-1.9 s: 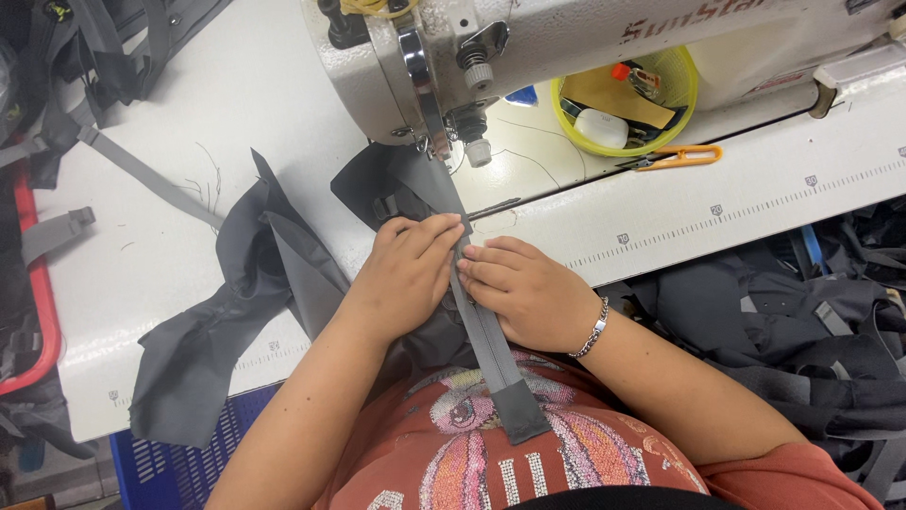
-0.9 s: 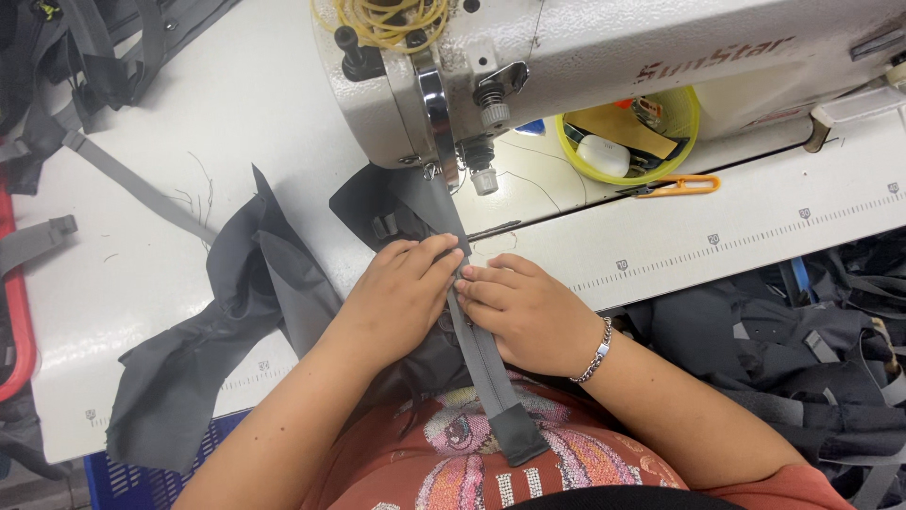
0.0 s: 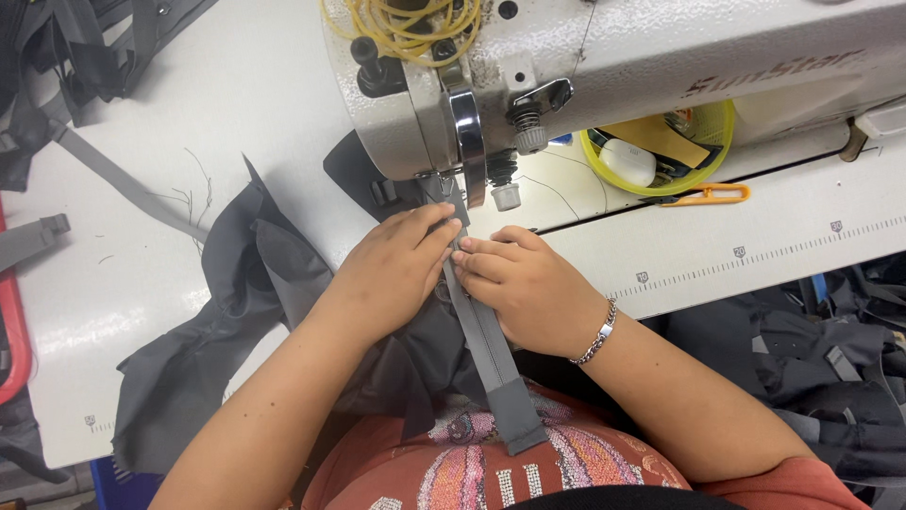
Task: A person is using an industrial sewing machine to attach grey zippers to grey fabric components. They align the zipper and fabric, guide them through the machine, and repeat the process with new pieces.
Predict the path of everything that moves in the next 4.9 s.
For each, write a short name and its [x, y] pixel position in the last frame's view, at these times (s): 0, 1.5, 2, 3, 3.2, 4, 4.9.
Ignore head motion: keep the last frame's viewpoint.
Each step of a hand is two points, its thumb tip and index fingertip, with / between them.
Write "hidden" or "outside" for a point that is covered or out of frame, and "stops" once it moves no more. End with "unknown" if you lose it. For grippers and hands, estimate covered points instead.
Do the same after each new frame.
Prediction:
grey fabric piece with zipper: [422, 340] [408, 296] [408, 294] [406, 294] [405, 289] [371, 353] [369, 333]
left hand: [447, 250]/[454, 224] [434, 202]/[439, 187] [436, 202]/[442, 187] [438, 202]/[444, 191] [435, 198]/[441, 187] [379, 281]/[389, 266] [361, 263]/[367, 254]
right hand: [479, 279]/[458, 281] [474, 236]/[445, 239] [472, 237]/[446, 239] [468, 236]/[444, 238] [470, 232]/[446, 235] [438, 273]/[419, 256] [389, 230]/[388, 198]

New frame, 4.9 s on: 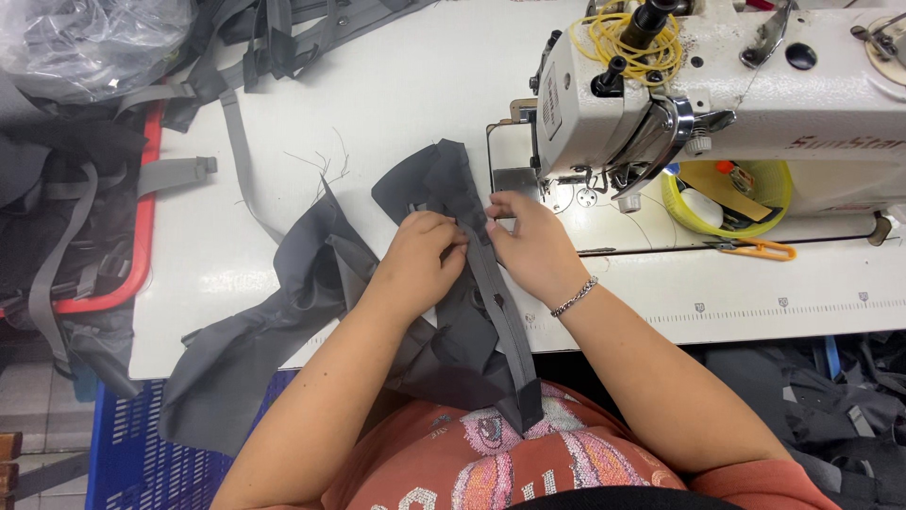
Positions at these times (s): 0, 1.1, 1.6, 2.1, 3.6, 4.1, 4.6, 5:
grey fabric piece with zipper: [453, 312] [431, 294] [430, 297] [429, 296] [429, 298] [441, 294] [450, 297] [458, 291]
left hand: [463, 248]/[465, 243] [393, 197]/[402, 196] [389, 191]/[398, 191] [388, 192]/[400, 194] [390, 191]/[403, 190] [428, 209]/[442, 193] [428, 212]/[423, 204] [440, 212]/[430, 192]
right hand: [493, 225]/[493, 200] [448, 282]/[437, 263] [449, 285]/[440, 272] [449, 283]/[440, 272] [448, 287]/[440, 276] [476, 259]/[473, 230] [448, 216]/[447, 178] [479, 163]/[470, 165]

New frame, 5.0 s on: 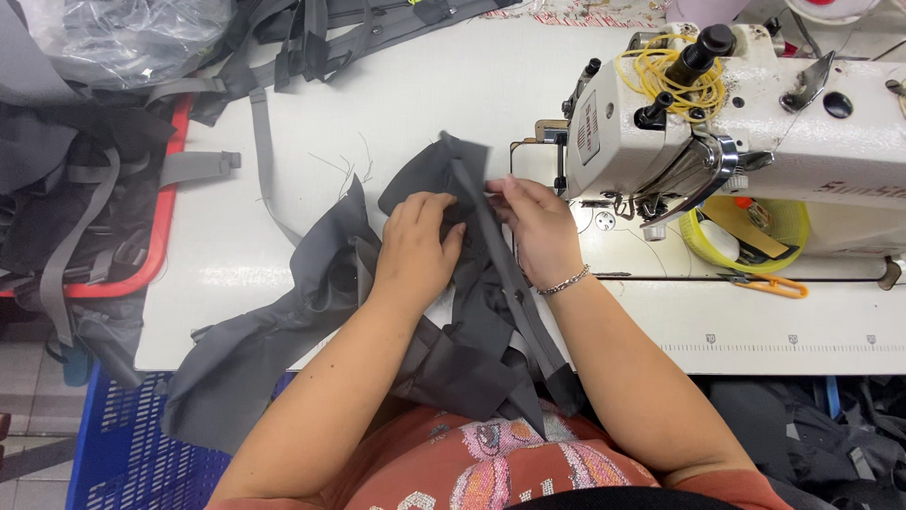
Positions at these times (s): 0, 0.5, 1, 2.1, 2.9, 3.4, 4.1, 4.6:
grey fabric piece with zipper: [471, 305] [467, 308] [463, 308] [485, 329] [509, 324] [517, 308] [522, 323] [521, 328]
left hand: [459, 224]/[451, 204] [458, 219]/[462, 210] [453, 214]/[456, 226] [490, 253]/[511, 233] [537, 233]/[541, 214] [550, 217]/[539, 196] [566, 243]/[554, 229] [567, 245]/[555, 229]
right hand: [502, 179]/[492, 181] [469, 218]/[472, 201] [487, 204]/[482, 202] [491, 299]/[503, 252] [558, 295]/[550, 271] [570, 272]/[567, 256] [573, 265]/[570, 240] [576, 266]/[572, 250]

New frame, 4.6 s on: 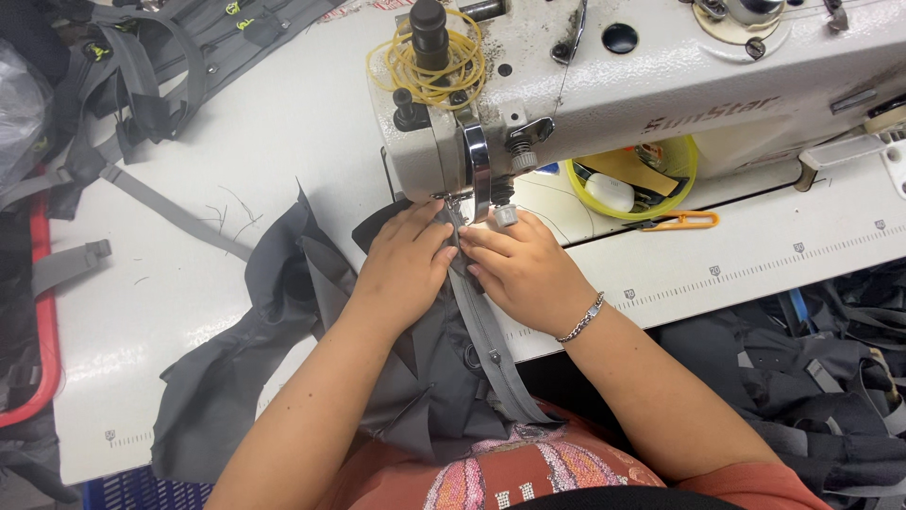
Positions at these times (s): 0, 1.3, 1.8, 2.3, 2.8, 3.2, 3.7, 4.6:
grey fabric piece with zipper: [432, 343] hidden hidden hidden hidden hidden hidden [433, 366]
left hand: [457, 245]/[448, 228] [506, 273]/[532, 260] outside [905, 120]/outside [897, 122]/outside [894, 120]/outside [870, 141]/outside [449, 296]/[450, 261]
right hand: [471, 264]/[463, 249] outside outside outside outside outside outside [522, 298]/[507, 285]

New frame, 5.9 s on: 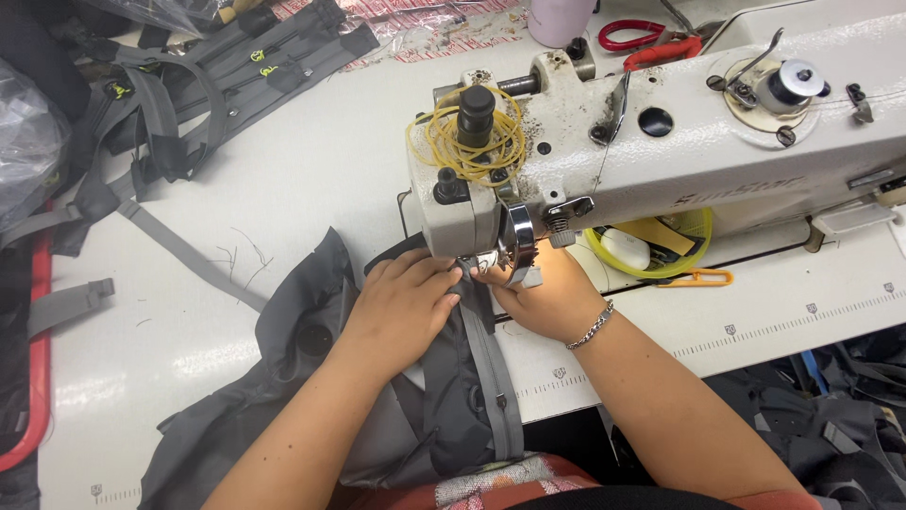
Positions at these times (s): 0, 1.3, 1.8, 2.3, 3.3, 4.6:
grey fabric piece with zipper: [439, 368] [444, 387] [438, 376] [433, 374] [425, 352] [415, 347]
left hand: [456, 293]/[451, 276] [471, 305]/[469, 287] [463, 297]/[461, 283] [462, 290]/[461, 279] [451, 278]/[456, 273] [451, 271]/[453, 265]
right hand: [496, 267]/[483, 274] [504, 286]/[479, 294] [503, 281]/[472, 286] [501, 283]/[474, 286] [501, 284]/[469, 278] [511, 278]/[466, 271]

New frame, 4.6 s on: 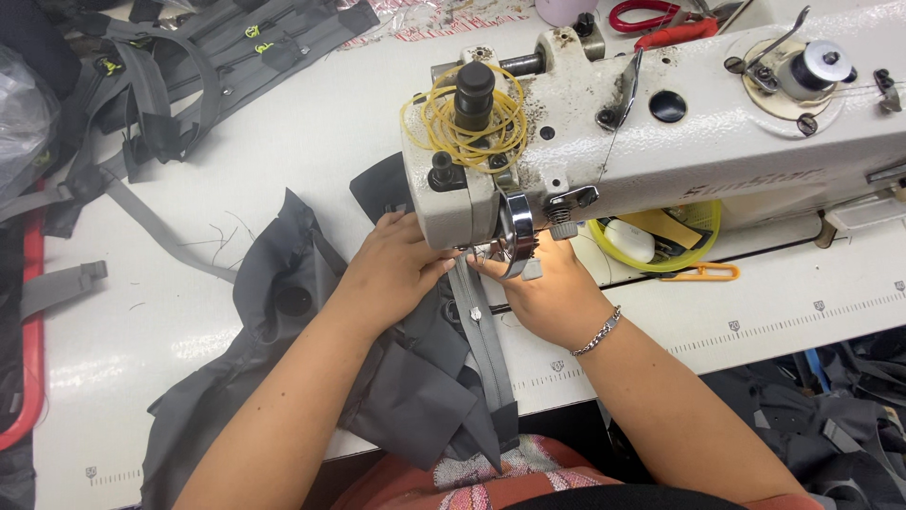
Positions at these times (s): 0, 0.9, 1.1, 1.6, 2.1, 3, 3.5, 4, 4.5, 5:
grey fabric piece with zipper: [413, 334] [408, 335] [409, 337] [401, 352] [376, 359] [345, 343] [338, 336] [338, 336] [345, 335] [365, 370]
left hand: [451, 258]/[454, 251] [452, 255]/[455, 247] [452, 255]/[455, 247] [433, 273]/[440, 265] [404, 286]/[409, 279] [290, 208]/[313, 207] [271, 209]/[299, 208] [255, 210]/[282, 200] [225, 222]/[261, 190] [358, 286]/[370, 256]
right hand: [513, 266]/[467, 258] [511, 263]/[464, 257] [509, 262]/[460, 256] [507, 268]/[476, 262] [444, 310]/[432, 299] [351, 315]/[347, 302] [350, 312]/[342, 295] [349, 307]/[335, 283] [388, 256]/[380, 203] [379, 279]/[375, 259]

